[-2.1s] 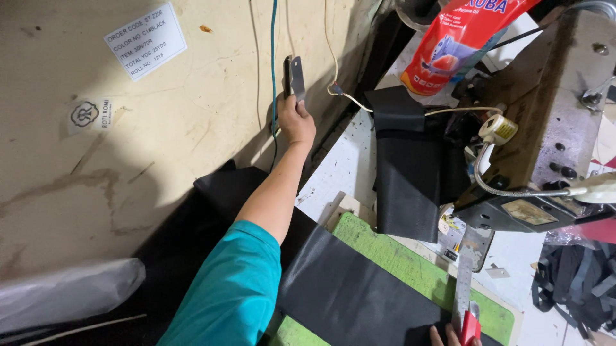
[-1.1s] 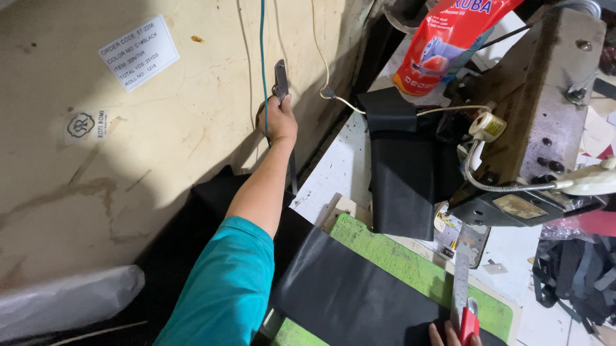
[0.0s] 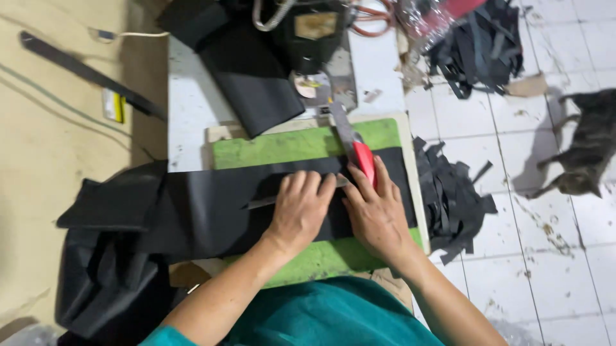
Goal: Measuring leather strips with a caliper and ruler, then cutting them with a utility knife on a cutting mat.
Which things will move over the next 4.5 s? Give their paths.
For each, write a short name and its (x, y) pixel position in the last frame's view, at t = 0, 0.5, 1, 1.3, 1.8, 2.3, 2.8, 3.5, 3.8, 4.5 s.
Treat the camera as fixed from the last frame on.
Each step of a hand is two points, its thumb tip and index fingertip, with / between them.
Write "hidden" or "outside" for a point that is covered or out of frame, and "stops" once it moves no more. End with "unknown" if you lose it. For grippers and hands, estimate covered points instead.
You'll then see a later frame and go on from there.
red utility knife: (364, 161) (431, 188) (387, 241) (397, 241) (399, 245) (411, 249) (424, 231) (393, 248) (391, 237) (384, 249)
medium steel ruler: (354, 157) (364, 181) (359, 177) (374, 173) (379, 173) (384, 178) stops
left hand: (327, 188)/(334, 176) (341, 189)/(339, 168) (352, 191)/(352, 171) (368, 198)/(369, 171) (370, 235)/(374, 169) (378, 238)/(374, 172) (378, 226)/(373, 173) (388, 233)/(398, 230) (394, 248)/(405, 239) (388, 247)/(391, 236)
right hand: (343, 199)/(341, 180) (416, 217)/(442, 172) (374, 252)/(390, 230) (386, 252)/(404, 232) (388, 259)/(407, 236) (401, 257)/(416, 239) (418, 256)/(416, 213) (396, 254)/(376, 230) (403, 245)/(391, 271) (398, 240)/(368, 240)

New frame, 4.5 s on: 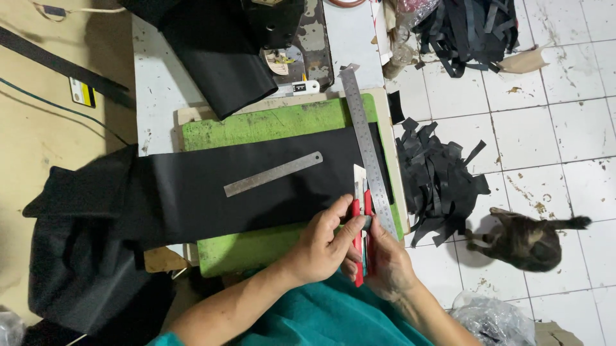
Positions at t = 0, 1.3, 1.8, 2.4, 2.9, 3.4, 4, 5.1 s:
red utility knife: (362, 226) (364, 224) (354, 211) (308, 168) (299, 170) (318, 207) (318, 220) (318, 224)
scissors with brown handles: hidden hidden outside outside (365, 36) (349, 167) (349, 178) (349, 188)
left hand: (363, 223)/(368, 213) (365, 220)/(373, 208) (351, 216)/(361, 197) (299, 167)/(314, 189) (295, 173)/(315, 174) (319, 233)/(334, 207) (316, 237)/(334, 223) (313, 242)/(336, 224)
right hand: (377, 216)/(347, 218) (381, 212)/(347, 215) (382, 196)/(334, 220) (344, 12)/outside (403, 73)/(389, 28) (373, 188)/(354, 155) (379, 197)/(357, 162) (373, 205)/(351, 176)

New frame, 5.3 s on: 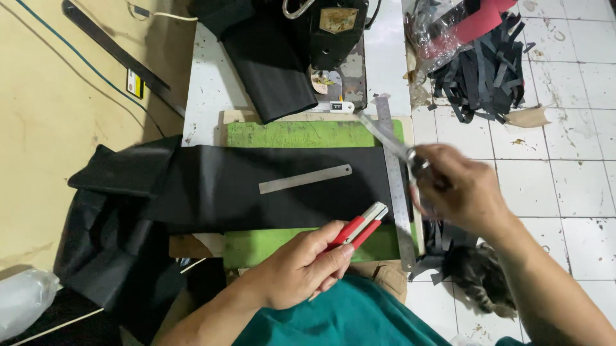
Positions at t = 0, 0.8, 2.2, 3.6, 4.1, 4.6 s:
red utility knife: (354, 233) (325, 205) (412, 249) (450, 242) (424, 272) (413, 278)
scissors with brown handles: (412, 161) (393, 52) (401, 75) stops
left hand: (349, 247)/(356, 254) (326, 225)/(339, 196) (403, 271)/(404, 248) (445, 273)/(446, 236) (392, 206)/(382, 165) (398, 222)/(386, 166)
right hand: (422, 177)/(416, 151) (398, 67)/(406, 57) (406, 263)/(416, 259) (442, 250)/(425, 240) (400, 270)/(415, 243) (395, 273)/(409, 245)

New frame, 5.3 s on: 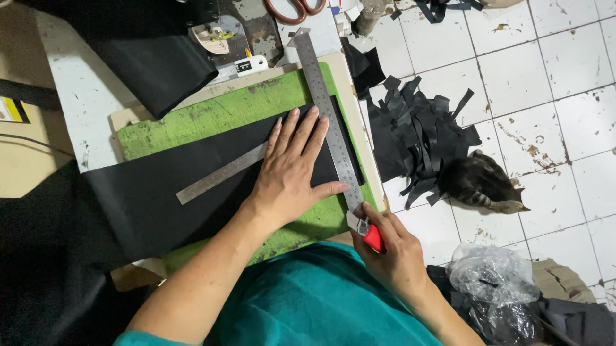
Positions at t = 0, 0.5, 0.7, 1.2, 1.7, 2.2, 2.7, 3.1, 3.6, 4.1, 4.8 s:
red utility knife: (372, 237) (371, 236) (372, 236) (372, 239) (402, 214) (356, 144) (347, 135) (345, 138) (375, 228) (383, 175) (342, 132)
medium steel ruler: (332, 127) (332, 126) (332, 127) (330, 127) (331, 135) (326, 139) (323, 140) (324, 140) (326, 137) (325, 142) (323, 143)
left hand: (345, 188)/(322, 121) (347, 186)/(322, 119) (346, 185)/(323, 119) (347, 187)/(323, 121) (340, 189)/(321, 123) (321, 179)/(319, 132) (317, 172)/(318, 135) (322, 175)/(320, 136) (345, 191)/(320, 131) (347, 192)/(320, 134) (317, 177)/(318, 135)
right hand: (354, 235)/(364, 202) (354, 236)/(363, 202) (355, 236)/(363, 202) (354, 237)/(363, 202) (385, 230)/(396, 195) (367, 177)/(360, 138) (357, 162)/(352, 126) (356, 169)/(348, 128) (382, 264)/(382, 224) (396, 217)/(395, 174) (355, 165)/(346, 122)

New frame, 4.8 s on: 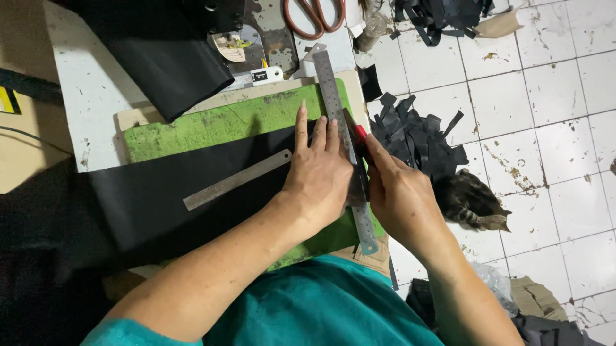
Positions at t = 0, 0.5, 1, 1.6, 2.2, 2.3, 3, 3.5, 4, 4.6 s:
red utility knife: (364, 141) (388, 238) (393, 166) (363, 140) (396, 238) (413, 216) (371, 170) (405, 222) (365, 136) (410, 210)
left hand: (334, 184)/(336, 142) (357, 196)/(336, 140) (357, 198)/(335, 141) (341, 194)/(335, 153) (360, 200)/(336, 142) (361, 199)/(336, 139) (343, 191)/(337, 141) (357, 200)/(337, 140) (341, 189)/(335, 154) (359, 200)/(338, 138)
right hand: (374, 174)/(368, 132) (398, 274)/(399, 235) (404, 206)/(405, 163) (374, 172)/(366, 133) (416, 276)/(406, 228) (432, 264)/(424, 215) (380, 207)/(372, 167) (425, 270)/(412, 219) (380, 165)/(369, 130) (423, 252)/(414, 206)

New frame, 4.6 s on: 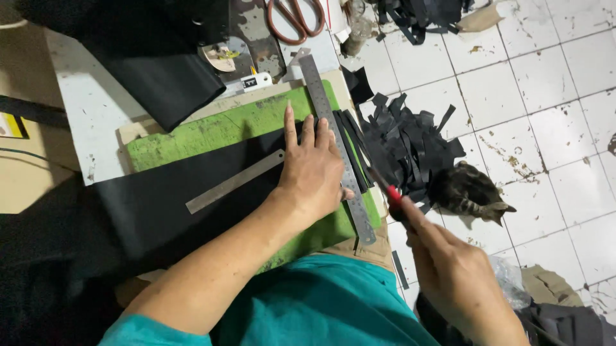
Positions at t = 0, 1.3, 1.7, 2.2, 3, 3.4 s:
red utility knife: (397, 200) (353, 125) (367, 176) (355, 126) (384, 165) (350, 147)
left hand: (350, 196)/(326, 138) (345, 191)/(332, 145) (340, 185)/(329, 133) (338, 194)/(325, 150) (351, 192)/(331, 137) (344, 194)/(334, 140)
right hand: (413, 240)/(399, 196) (365, 158)/(358, 115) (381, 209)/(375, 174) (363, 153)/(356, 117) (379, 194)/(389, 148) (349, 167)/(351, 150)

